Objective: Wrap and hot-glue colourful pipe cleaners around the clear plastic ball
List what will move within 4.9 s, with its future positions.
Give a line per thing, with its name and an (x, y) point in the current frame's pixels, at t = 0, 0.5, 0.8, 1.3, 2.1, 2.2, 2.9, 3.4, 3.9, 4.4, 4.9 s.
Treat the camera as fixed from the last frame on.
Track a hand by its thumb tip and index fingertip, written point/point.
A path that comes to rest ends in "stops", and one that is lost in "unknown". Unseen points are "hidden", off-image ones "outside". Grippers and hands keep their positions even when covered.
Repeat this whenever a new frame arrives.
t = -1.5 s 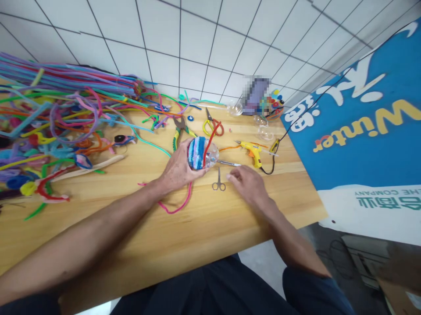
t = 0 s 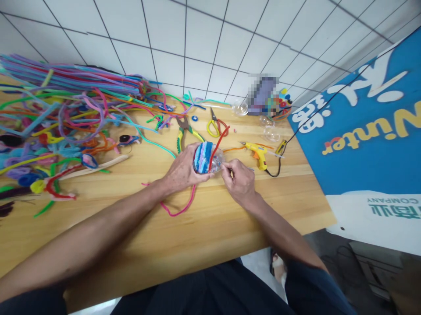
small silver scissors: (225, 165) (226, 163) (235, 155) (243, 155) (227, 178) (227, 177) (230, 173) (228, 172) (226, 172) stops
left hand: (211, 174)/(204, 146) (211, 174)/(206, 146) (210, 173)/(204, 145) (210, 173)/(196, 134) (218, 177)/(220, 177) (219, 178)/(221, 175) (216, 165)/(220, 164) (219, 170)/(209, 175) (215, 160)/(219, 157) (209, 149)/(204, 167) (217, 161)/(201, 161)
right hand: (224, 165)/(221, 171) (226, 163)/(224, 171) (236, 157)/(233, 160) (243, 155)/(245, 162) (227, 179)/(228, 183) (227, 178)/(228, 182) (230, 175)/(232, 179) (228, 174)/(231, 178) (225, 174)/(228, 179) stops

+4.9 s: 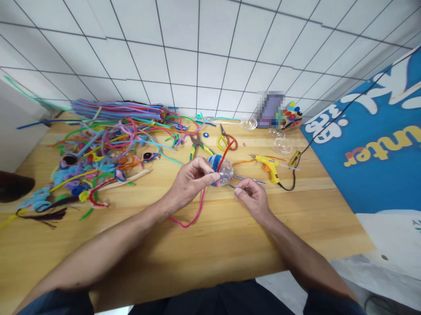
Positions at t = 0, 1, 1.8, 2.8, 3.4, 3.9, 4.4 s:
left hand: (224, 177)/(210, 176) (204, 151)/(199, 173) (201, 147)/(190, 164) (198, 170)/(189, 163) unknown

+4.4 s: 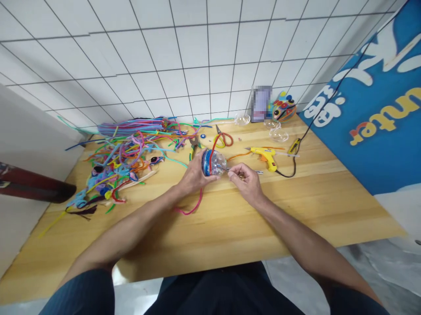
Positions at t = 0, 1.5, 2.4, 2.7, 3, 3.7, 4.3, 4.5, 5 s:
red pipe cleaner: (212, 152) (216, 155) (217, 156) (221, 159) (221, 158) (221, 159) stops
left hand: (220, 180)/(208, 150) (220, 181)/(210, 155) (220, 182)/(212, 155) (221, 183)/(214, 156) stops

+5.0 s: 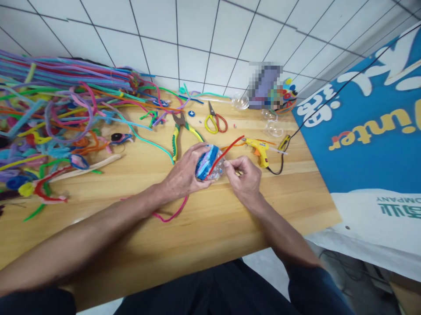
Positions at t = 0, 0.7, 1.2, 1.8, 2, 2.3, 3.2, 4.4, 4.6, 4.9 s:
small silver scissors: (230, 166) (223, 173) (231, 176) (233, 168) (236, 170) (229, 172) (245, 169) (240, 178) hidden hidden
left hand: (211, 178)/(212, 149) (212, 177)/(209, 146) (211, 177)/(209, 146) (211, 177)/(209, 148) (211, 177)/(208, 146) (213, 187)/(201, 138) (185, 132)/(171, 157) (210, 183)/(204, 148) (210, 184)/(207, 149) (213, 189)/(211, 151)
right hand: (227, 162)/(228, 169) (223, 171)/(222, 176) (225, 172)/(225, 176) (229, 165)/(228, 171) (231, 166)/(231, 171) (227, 173)/(227, 175) (242, 168)/(244, 172) (233, 167)/(235, 165) (223, 163)/(227, 153) (213, 168)/(217, 163)

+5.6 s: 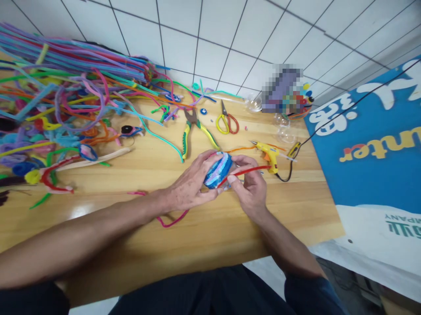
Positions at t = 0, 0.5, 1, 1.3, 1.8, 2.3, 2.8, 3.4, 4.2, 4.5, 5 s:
clear plastic ball wrapped in blue pipe cleaners: (218, 171) (217, 172) (217, 174) (217, 174) (217, 174) (217, 174) (216, 172) (216, 169) (211, 163) (209, 162) (218, 175)
yellow hot glue gun: (269, 152) (269, 152) (269, 152) (269, 152) (269, 152) (269, 152) (269, 152) (271, 152) (279, 142) (277, 145) (277, 153)
red pipe cleaner: (242, 172) (242, 173) (239, 173) (238, 174) (239, 174) (240, 172) (236, 173) (234, 169) (210, 145) (210, 145) (235, 173)
left hand: (218, 189)/(225, 156) (221, 191)/(226, 160) (217, 189)/(225, 165) (220, 189)/(223, 165) (220, 192)/(223, 164) (222, 194)/(223, 157) (218, 183)/(219, 156) (215, 181)/(219, 153) (208, 162)/(206, 144) (210, 165)/(206, 140) (220, 189)/(222, 156)
right hand: (228, 175)/(228, 175) (225, 178)/(227, 177) (224, 178)/(228, 176) (224, 178)/(228, 177) (227, 177)/(229, 176) (226, 176)/(229, 174) (232, 175)/(230, 167) (273, 157)/(274, 158) (275, 153)/(293, 142) (268, 159)/(266, 154) (265, 162)/(266, 168)

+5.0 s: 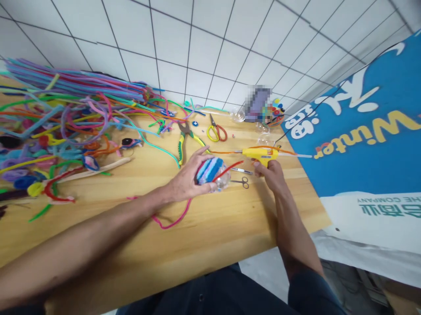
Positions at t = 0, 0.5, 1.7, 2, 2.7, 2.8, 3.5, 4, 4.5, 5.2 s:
clear plastic ball wrapped in blue pipe cleaners: (212, 173) (214, 179) (229, 116) (214, 151) (200, 161) (202, 160) (203, 163) stops
yellow hot glue gun: (262, 155) (261, 155) (329, 153) (305, 153) (250, 156) (246, 156) (243, 166) (245, 142) (240, 173) (245, 180)
small silver scissors: (241, 182) (241, 182) (241, 182) (241, 182) (241, 182) (241, 182) (238, 180) (240, 169) (241, 157) (241, 157)
red pipe cleaner: (227, 170) (227, 170) (243, 108) (221, 140) (207, 152) (210, 154) (214, 158) (215, 158) (217, 160) (223, 165)
slim silver pen: (240, 170) (240, 170) (240, 170) (240, 170) (240, 170) (240, 170) (240, 170) (235, 153) stops
left hand: (216, 187)/(214, 158) (216, 186)/(218, 164) (234, 124)/(225, 104) (219, 157)/(209, 133) (204, 172)/(195, 148) (206, 171)/(197, 146) (207, 175)/(201, 148) (207, 176)/(202, 150) (208, 177)/(204, 149) (211, 182)/(208, 151)
right hand: (252, 162)/(254, 168) (260, 163)/(251, 165) (318, 153)/(304, 156) (294, 159)/(282, 151) (242, 161)/(236, 160) (240, 161)/(234, 161) (238, 181)/(241, 163) (240, 153)/(244, 144) (231, 181)/(232, 183) (236, 186)/(234, 182)

